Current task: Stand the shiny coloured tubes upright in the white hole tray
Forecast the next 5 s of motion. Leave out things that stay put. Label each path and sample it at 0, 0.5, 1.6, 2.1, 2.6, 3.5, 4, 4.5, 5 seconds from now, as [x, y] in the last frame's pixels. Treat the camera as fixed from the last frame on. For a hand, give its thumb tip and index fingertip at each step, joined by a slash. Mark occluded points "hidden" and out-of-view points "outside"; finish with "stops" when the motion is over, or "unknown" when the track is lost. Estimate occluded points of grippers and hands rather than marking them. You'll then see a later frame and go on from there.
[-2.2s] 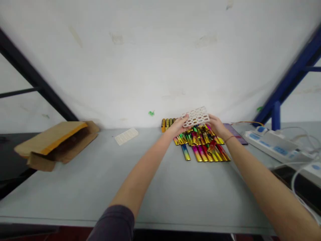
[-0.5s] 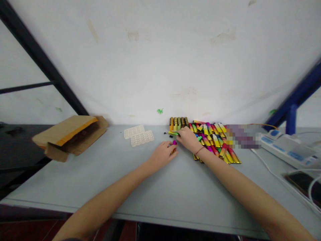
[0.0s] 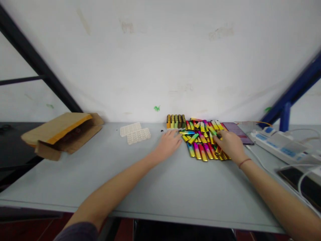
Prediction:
shiny purple-gold tube: [170, 144] [170, 144] [162, 142] [166, 143] [167, 143] [159, 143] [158, 141] [167, 149] [171, 151]
shiny green-gold tube: [216, 134] [226, 135] hidden hidden hidden hidden hidden hidden hidden
small black piece: [162, 131] [162, 131] [162, 131] [162, 131] [162, 131] [162, 131] [166, 136] [173, 144] hidden
left hand: [181, 140]/[182, 136] [197, 141]/[194, 139] [162, 145]/[164, 141] [171, 145]/[171, 143] [170, 145]/[172, 141] unknown
right hand: [215, 137]/[217, 138] [230, 130]/[233, 127] [169, 134]/[167, 135] [169, 137]/[171, 137] [171, 139]/[167, 138] [167, 139]/[163, 139] [163, 134]/[162, 136] [177, 145]/[172, 144] [180, 151]/[173, 150]

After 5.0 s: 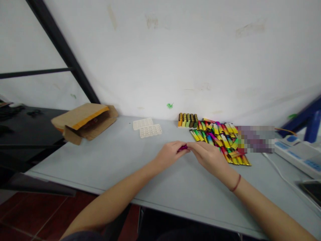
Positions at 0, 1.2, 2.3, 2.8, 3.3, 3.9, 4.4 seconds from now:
shiny purple-gold tube: [183, 148] [184, 152] [181, 135] hidden hidden hidden hidden
left hand: [189, 151]/[188, 148] [185, 141]/[188, 148] [182, 127]/[183, 130] [193, 127]/[193, 130] [194, 129]/[192, 130] [193, 128]/[192, 130] [192, 127]/[191, 131]
right hand: [193, 148]/[186, 147] [191, 148]/[187, 147] [196, 130]/[195, 129] [211, 123]/[211, 117] [224, 127]/[227, 124] [204, 131]/[206, 130] [204, 127]/[206, 127]

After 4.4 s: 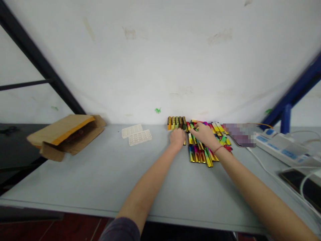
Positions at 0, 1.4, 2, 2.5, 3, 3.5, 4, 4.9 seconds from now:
white hole tray: [140, 138] [140, 138] [140, 138] [140, 138] [138, 138] [156, 129] stops
white hole tray: [132, 131] [132, 131] [132, 131] [132, 131] [132, 131] [132, 131] [134, 131] [170, 140]
shiny blue-gold tube: [191, 153] [191, 153] [191, 153] [191, 153] [191, 153] [191, 153] [191, 153] [188, 143]
left hand: [182, 130]/[181, 133] [207, 164]/[211, 157] [170, 150]/[172, 148] [170, 151]/[173, 147] [156, 138]/[159, 136] [163, 132]/[165, 130] [144, 133]/[141, 130] [176, 148]/[180, 142]
right hand: [192, 129]/[194, 129] [213, 135]/[213, 139] [180, 172]/[186, 175] [180, 170]/[186, 173] [181, 155]/[185, 160] [185, 151]/[189, 157] [189, 149]/[193, 155] [189, 145]/[190, 143]

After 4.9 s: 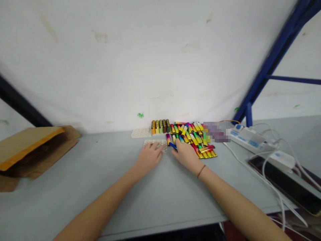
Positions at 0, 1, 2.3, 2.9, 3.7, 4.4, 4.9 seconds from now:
white hole tray: [155, 145] [158, 150] [157, 153] [154, 155] stops
shiny blue-gold tube: [173, 146] [174, 143] hidden [139, 147] [134, 151] stops
left hand: [162, 152]/[165, 146] [157, 160]/[157, 145] [151, 165]/[148, 148] [152, 166]/[149, 147] [152, 165]/[149, 147] [148, 167]/[146, 149] [147, 168]/[146, 149]
right hand: [174, 148]/[175, 146] [176, 133]/[174, 144] unknown

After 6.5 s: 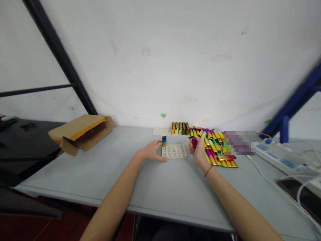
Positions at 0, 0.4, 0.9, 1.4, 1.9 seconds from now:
shiny purple-gold tube: [194, 143] [194, 143] [194, 143] [183, 144] [172, 146]

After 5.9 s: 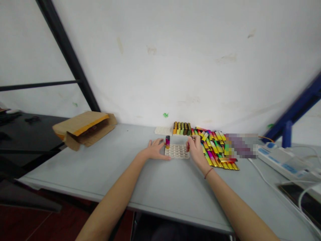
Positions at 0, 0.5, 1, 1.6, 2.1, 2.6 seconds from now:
shiny blue-gold tube: hidden [202, 144] [202, 144] [202, 144] [191, 142] [193, 142]

